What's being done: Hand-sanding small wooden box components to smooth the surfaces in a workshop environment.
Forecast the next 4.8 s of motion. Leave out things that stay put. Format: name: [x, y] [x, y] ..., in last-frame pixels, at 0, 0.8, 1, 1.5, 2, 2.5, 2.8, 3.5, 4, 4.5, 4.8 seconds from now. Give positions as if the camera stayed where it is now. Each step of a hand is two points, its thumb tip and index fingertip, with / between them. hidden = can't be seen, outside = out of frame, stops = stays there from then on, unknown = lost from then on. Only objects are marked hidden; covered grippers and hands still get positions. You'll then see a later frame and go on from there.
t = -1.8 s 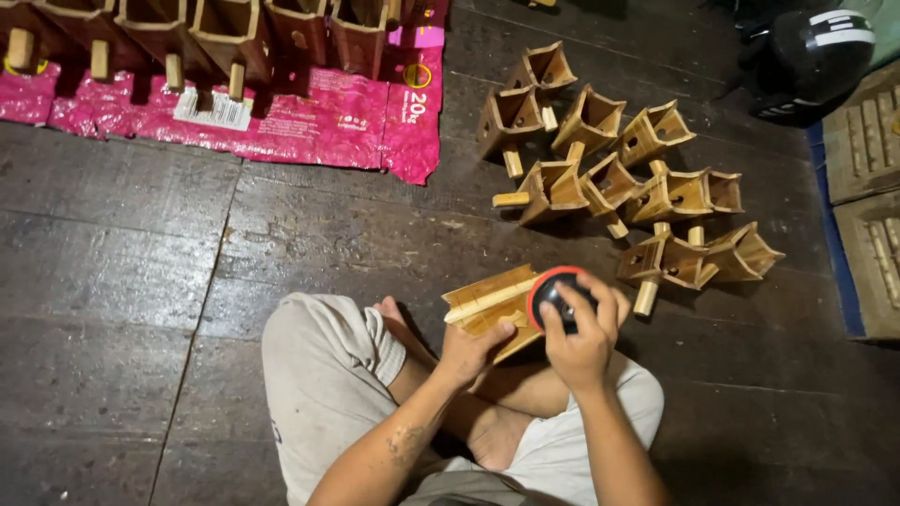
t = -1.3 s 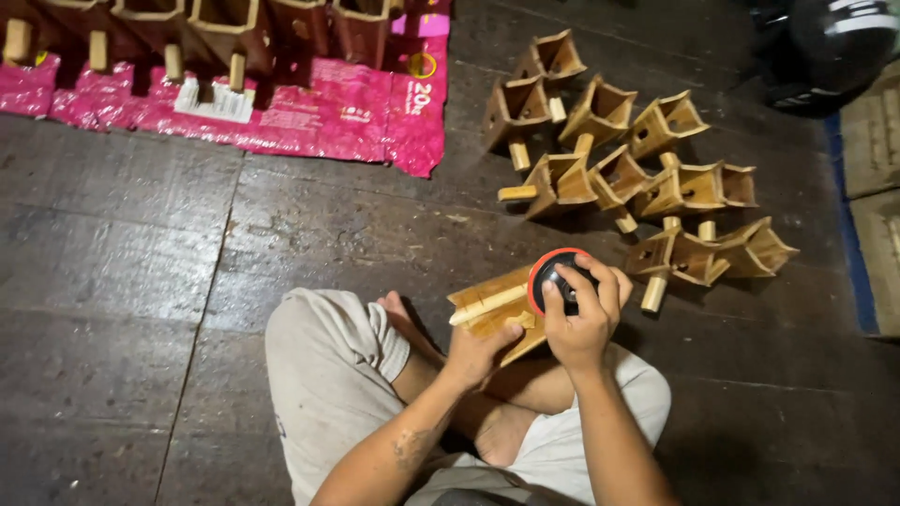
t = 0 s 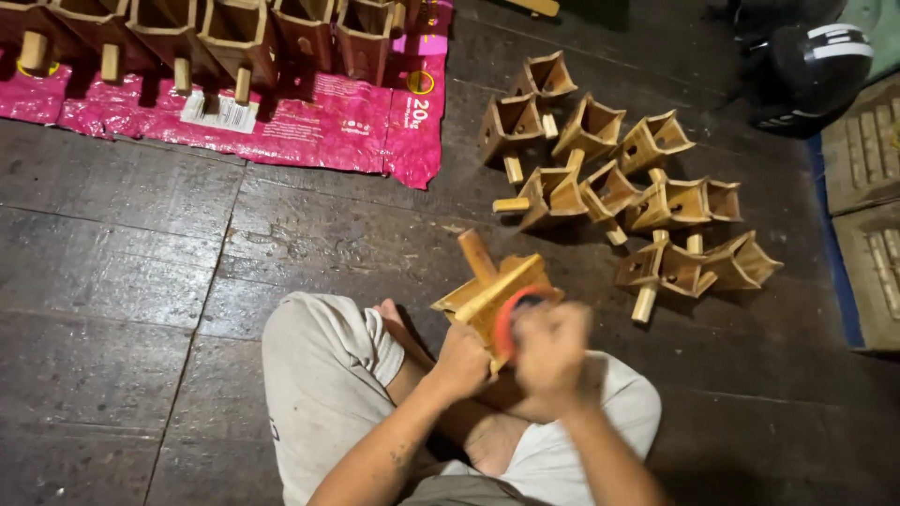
wooden box with peg handle: [495, 302] [515, 321] [507, 321] [533, 325] [502, 328] [518, 337] [518, 347] [505, 296] [526, 323] [546, 300] [572, 284]
left hand: [502, 363]/[494, 360] [503, 349]/[500, 351] [497, 346]/[497, 354] [512, 340]/[499, 337] [464, 299]/[465, 259] [464, 297]/[470, 275] [478, 299]/[466, 279] [515, 330]/[476, 272] [530, 370]/[522, 320] [530, 345]/[528, 277] [520, 322]/[507, 266]
right hand: [524, 316]/[533, 320] [560, 296]/[562, 290] [543, 320]/[546, 316] [607, 286]/[620, 288] [643, 324]/[601, 308] [552, 347]/[583, 314] [581, 349]/[570, 342] [536, 361]/[544, 344] [527, 350]/[534, 353] [556, 316]/[560, 310] [601, 309]/[604, 301]

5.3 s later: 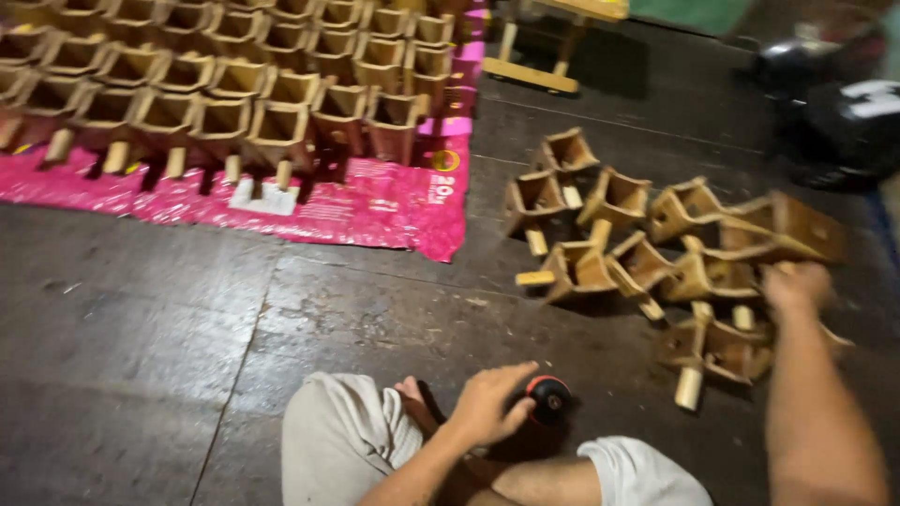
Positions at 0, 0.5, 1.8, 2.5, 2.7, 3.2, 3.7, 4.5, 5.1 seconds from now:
wooden box with peg handle: [782, 233] [770, 254] [750, 260] stops
wooden box with peg handle: [283, 138] [283, 138] [284, 146] [474, 350] [485, 350] stops
round red and black sanding pad: [547, 399] [534, 381] [536, 397] [518, 376] [500, 372] [499, 312] [497, 328] [498, 312] [501, 362]
left hand: [526, 407]/[532, 366] [528, 403]/[536, 367] [304, 164]/[295, 159] [470, 300]/[461, 313] [480, 305]/[473, 303] [475, 306]/[470, 321] stops
right hand: [769, 273]/[783, 279] [755, 295]/[795, 292] [523, 422]/[536, 383] [496, 381]/[520, 350] [492, 360]/[503, 344] [497, 311]/[509, 306] [496, 329]/[507, 323] [496, 312]/[509, 306] [497, 361]/[509, 355]

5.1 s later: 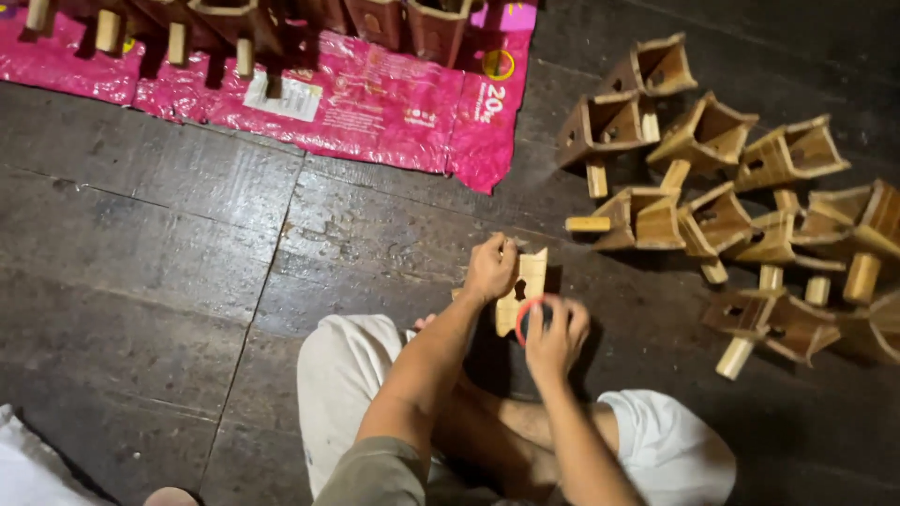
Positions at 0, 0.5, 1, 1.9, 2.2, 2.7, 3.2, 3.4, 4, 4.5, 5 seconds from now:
wooden box with peg handle: [519, 292] [514, 266] [523, 323] [532, 320] [534, 312] [535, 311] [535, 312] [536, 313] [532, 315] [537, 319] [540, 315]
round red and black sanding pad: [537, 322] [567, 284] [559, 284] [555, 286] [543, 337] [545, 338] [546, 341] [552, 280] [547, 297] [550, 285] [548, 281]
left hand: [511, 245]/[505, 259] [484, 230]/[478, 239] [535, 370]/[524, 365] [529, 287]/[532, 267] stops
right hand: [531, 307]/[545, 302] [570, 261]/[585, 264] [551, 268]/[569, 266] [556, 270]/[563, 270] [547, 321]/[553, 319] [549, 320]/[556, 318] [551, 322]/[556, 320] [556, 260]/[560, 260] [554, 277]/[562, 276] [552, 271]/[559, 268] [553, 265]/[560, 263]

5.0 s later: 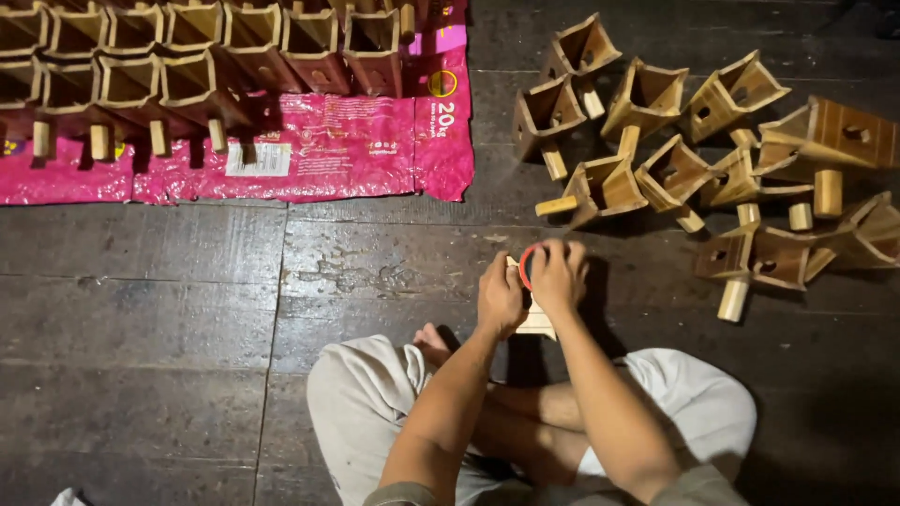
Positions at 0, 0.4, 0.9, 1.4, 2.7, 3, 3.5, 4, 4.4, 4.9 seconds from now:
wooden box with peg handle: [530, 298] [531, 297] [525, 296] [527, 282] [507, 303] [506, 303] [520, 307] [523, 316] stops
round red and black sanding pad: [537, 267] [538, 276] [539, 289] [595, 301] [526, 309] [525, 317] [519, 335] [546, 343] [531, 362] [562, 340]
left hand: [510, 269]/[512, 254] [510, 267]/[509, 253] [512, 269]/[509, 255] [506, 277]/[484, 268] [518, 337]/[487, 285] [507, 335]/[487, 288] [515, 338]/[494, 293] [517, 357]/[511, 308] [520, 347]/[512, 313] [519, 350]/[515, 312]
right hand: [537, 251]/[545, 248] [538, 257]/[545, 256] [541, 268]/[547, 263] [601, 285]/[606, 282] [526, 298]/[533, 286] [532, 303]/[532, 299] [520, 321]/[523, 320] [547, 330]/[549, 329] [530, 346]/[531, 347] [568, 325]/[571, 336]

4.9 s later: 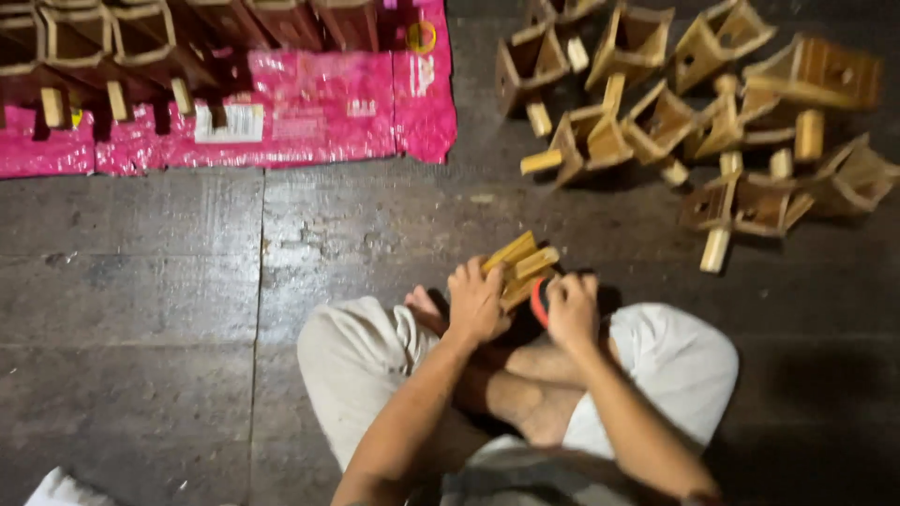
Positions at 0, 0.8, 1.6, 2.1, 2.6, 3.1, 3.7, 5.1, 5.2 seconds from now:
wooden box with peg handle: [512, 274] [509, 269] [514, 274] [512, 259] [498, 243] [492, 246] [490, 248] [485, 244] [487, 241]
round red and black sanding pad: [547, 299] [555, 269] [551, 247] [552, 250] [535, 285] [518, 259] [512, 238] [510, 244] [518, 263]
left hand: [505, 310]/[501, 273] [506, 310]/[501, 261] [495, 316]/[500, 266] [511, 301]/[505, 248] [475, 248]/[467, 206] [475, 198]/[470, 207] [486, 197]/[476, 217] [474, 196]/[476, 189] [476, 195]/[478, 188]
right hand: [553, 283]/[556, 295] [551, 249]/[553, 248] [558, 236]/[560, 238] [552, 234]/[555, 224] [531, 273]/[540, 257] [509, 251]/[523, 238] [509, 224]/[518, 218] [510, 221]/[518, 227] [517, 247]/[526, 247]

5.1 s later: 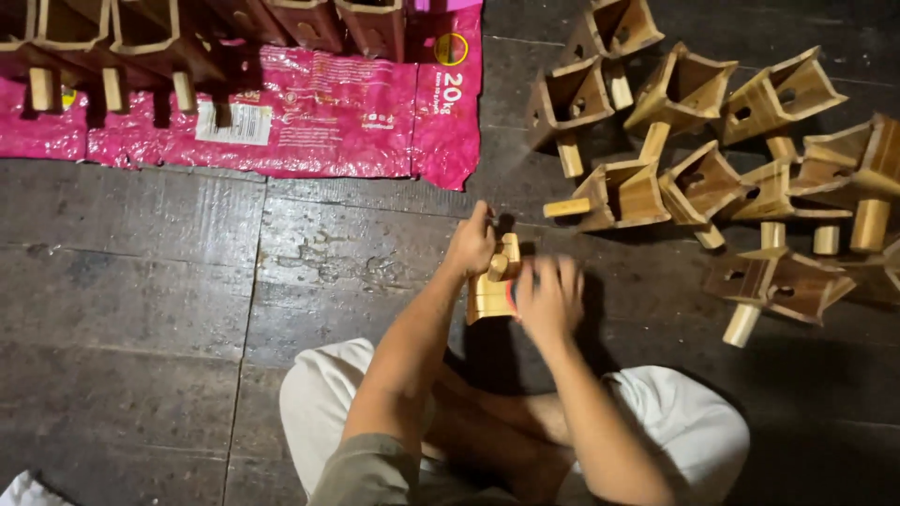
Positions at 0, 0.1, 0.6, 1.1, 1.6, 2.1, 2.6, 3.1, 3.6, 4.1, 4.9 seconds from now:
wooden box with peg handle: [494, 281] [496, 278] [495, 288] [493, 290] [483, 298] [485, 291] [482, 302] [483, 292] [492, 287] [495, 301] [511, 315]
round red and black sanding pad: [522, 291] [527, 312] [526, 269] [528, 265] [530, 264] [526, 269] [513, 266] [518, 289] [523, 288] [550, 266] [548, 322]
left hand: [489, 230]/[492, 221] [491, 228]/[493, 220] [498, 233]/[502, 219] [507, 236]/[510, 224] [471, 221]/[470, 202] [512, 329]/[465, 267] [496, 339]/[476, 266] [489, 325]/[477, 261] [498, 320]/[482, 261] [517, 341]/[475, 278] [509, 302]/[496, 275]
right hand: [525, 266]/[533, 272] [528, 294]/[539, 295] [525, 250]/[534, 251] [530, 249]/[539, 252] [536, 250]/[551, 252] [525, 254]/[544, 256] [512, 253]/[528, 253] [514, 269]/[525, 271] [522, 270]/[531, 271] [553, 249]/[566, 248] [543, 307]/[560, 303]

